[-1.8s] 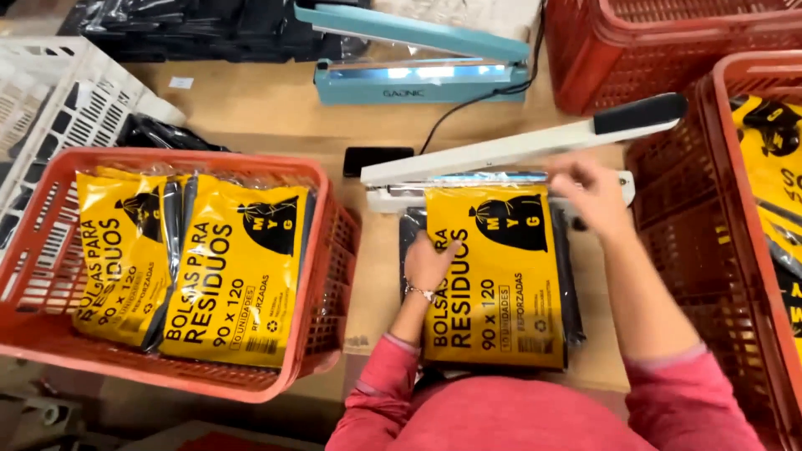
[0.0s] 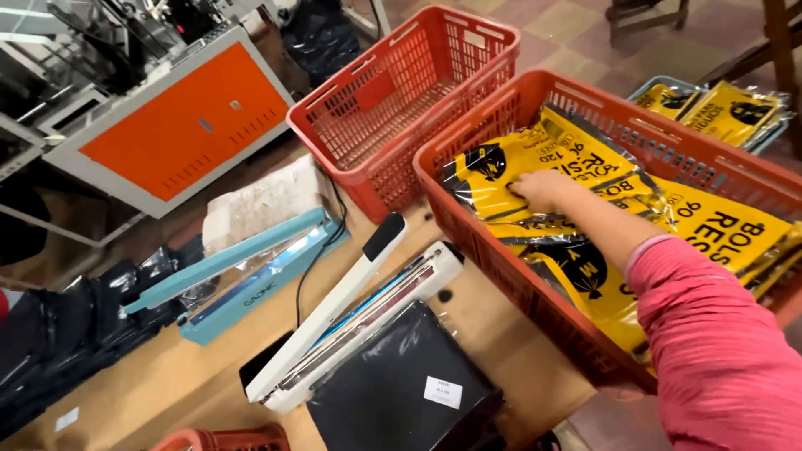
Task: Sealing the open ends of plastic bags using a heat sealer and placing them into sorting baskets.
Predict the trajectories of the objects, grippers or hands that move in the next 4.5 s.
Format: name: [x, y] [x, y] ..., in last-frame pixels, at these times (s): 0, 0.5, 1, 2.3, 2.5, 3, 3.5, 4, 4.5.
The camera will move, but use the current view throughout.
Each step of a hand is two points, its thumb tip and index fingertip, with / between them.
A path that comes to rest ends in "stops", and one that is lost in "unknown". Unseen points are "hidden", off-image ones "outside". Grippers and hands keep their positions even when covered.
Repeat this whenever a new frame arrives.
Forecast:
white heat sealer with black-grip lever: [336, 304] [336, 304] [336, 304] [336, 304] [336, 304] [336, 304] [336, 304] [364, 309] [369, 306]
yellow pack of garbage bags: [533, 169] [525, 161] [497, 113] [411, 405] [418, 404] [413, 394] [407, 391] [416, 393] [390, 366]
right hand: [531, 207]/[513, 188] [519, 191]/[503, 179] [521, 72]/[516, 66] [409, 309]/[414, 305] [417, 303]/[421, 301] [404, 297]/[393, 295] [390, 298]/[393, 297] [352, 290]/[369, 282] [351, 303]/[374, 289]

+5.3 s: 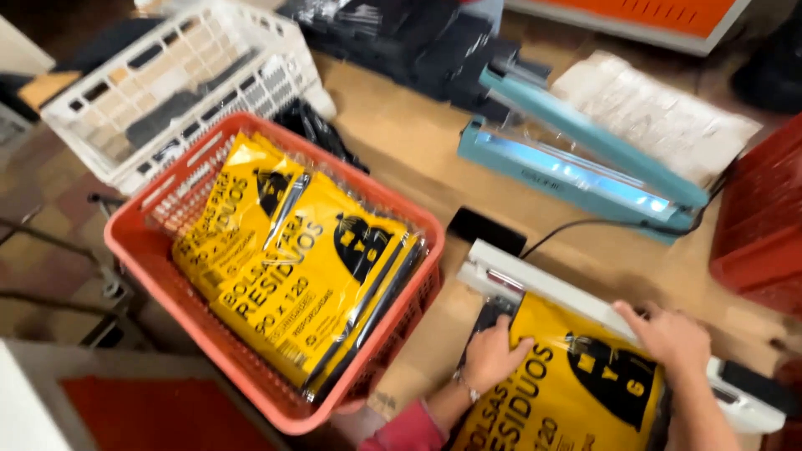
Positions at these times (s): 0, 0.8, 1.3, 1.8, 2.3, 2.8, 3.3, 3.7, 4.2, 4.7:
white heat sealer with black-grip lever: [614, 319] [608, 304] [610, 299] [612, 293] [673, 311] stops
yellow pack of garbage bags: [564, 395] [581, 404] [579, 395] [573, 393] [529, 392] [543, 256] [241, 201] stops
left hand: [528, 340]/[503, 332] [527, 342]/[509, 327] [535, 349]/[510, 334] [528, 344]/[508, 335] [486, 367]/[478, 355] [363, 407]/[370, 393] outside/[440, 443] outside outside outside
right hand: [619, 308]/[647, 317] [640, 326]/[631, 311] unknown

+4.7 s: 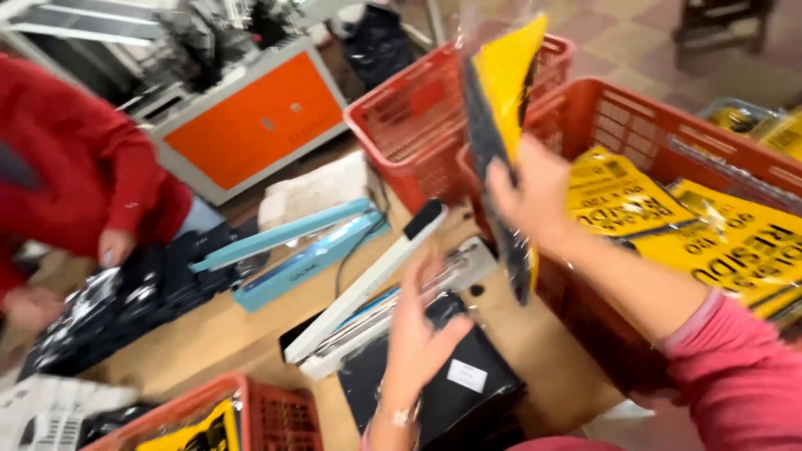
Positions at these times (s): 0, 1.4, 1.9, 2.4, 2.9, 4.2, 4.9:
white heat sealer with black-grip lever: [370, 282] [370, 282] [370, 282] [370, 282] [386, 301] [405, 302] [395, 300]
yellow pack of garbage bags: [505, 150] [428, 403] [427, 388] [414, 382] [421, 388] [400, 378] [412, 379]
left hand: [466, 326]/[428, 266] [344, 372]/[348, 371] [344, 357]/[343, 356] [344, 351]/[339, 349] [339, 352]/[335, 358] [373, 391]/[364, 400] [375, 390]/[365, 398]
right hand: [500, 169]/[504, 167] [444, 310]/[448, 310] [426, 289]/[425, 288] [375, 291]/[384, 289] [377, 284]/[398, 278] [398, 293]/[416, 278] [385, 294]/[409, 280]

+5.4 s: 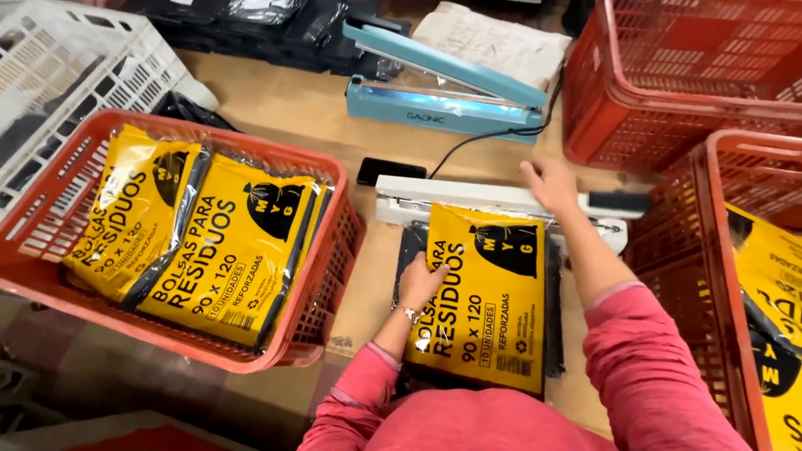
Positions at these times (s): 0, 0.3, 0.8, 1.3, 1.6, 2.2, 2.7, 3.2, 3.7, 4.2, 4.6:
white heat sealer with black-grip lever: [514, 198] [551, 179] [551, 179] [551, 179] [551, 179] [551, 179] [551, 179] [551, 179] [551, 179] [524, 200] [497, 206]
yellow pack of garbage bags: [482, 298] [476, 283] hidden hidden hidden [243, 239] stops
yellow pack of garbage bags: hidden hidden [770, 297] outside outside [476, 284] [480, 319] [479, 317] [485, 304] stops
right hand: [521, 164]/[529, 175] [590, 146]/[588, 148] [794, 311]/outside outside outside [563, 264]/[575, 249] [548, 239]/[553, 239] [554, 240]/[561, 240] [554, 222]/[556, 220] [520, 181]/[536, 186] [508, 198]/[533, 201]

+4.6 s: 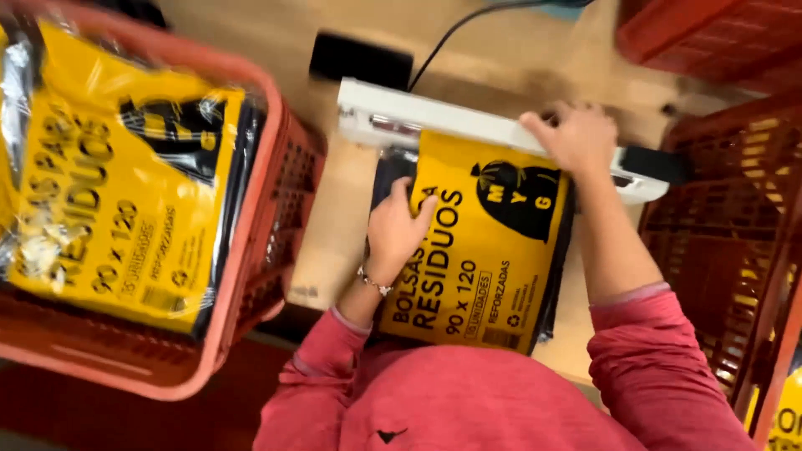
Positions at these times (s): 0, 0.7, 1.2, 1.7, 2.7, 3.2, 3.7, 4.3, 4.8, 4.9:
white heat sealer with black-grip lever: [508, 133] [509, 136] [518, 135] [515, 135] [567, 127] stops
yellow pack of garbage bags: [476, 244] [485, 243] [490, 234] [476, 243] outside [109, 203] stops
yellow pack of garbage bags: outside outside outside outside outside outside outside outside [484, 299] [484, 296]
left hand: [432, 198]/[402, 177] [436, 210]/[406, 194] [439, 211]/[410, 205] [435, 231]/[403, 214] outside unknown
right hand: [524, 116]/[554, 117] [529, 123]/[551, 123] [533, 120]/[556, 121] [518, 119]/[547, 122] [482, 386]/[481, 323] outside outside [747, 383]/outside [525, 225]/[544, 207] [535, 203]/[540, 196]

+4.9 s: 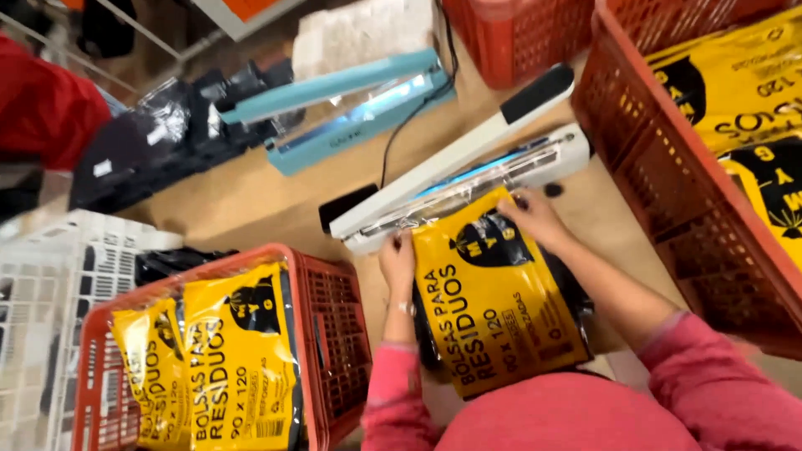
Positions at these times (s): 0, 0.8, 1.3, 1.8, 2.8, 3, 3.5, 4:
white heat sealer with black-grip lever: [454, 155] [454, 155] [454, 155] [454, 155] [466, 174] [469, 174] [465, 173] [462, 175]
yellow pack of garbage bags: [499, 291] [480, 269] [475, 265] [474, 269] [440, 257] stops
left hand: [407, 231]/[407, 236] [394, 230]/[394, 232] [393, 222]/[390, 221] [390, 220]/[386, 227] [415, 252]/[396, 253] [414, 252]/[396, 253] [418, 253]/[399, 253] [425, 265]/[403, 265]
right hand: [497, 205]/[505, 199] [502, 175]/[503, 174] [499, 167]/[490, 162] [436, 148]/[442, 143] [454, 168]/[476, 153] [455, 169]/[478, 154] [455, 166]/[480, 152] [449, 168]/[474, 158]

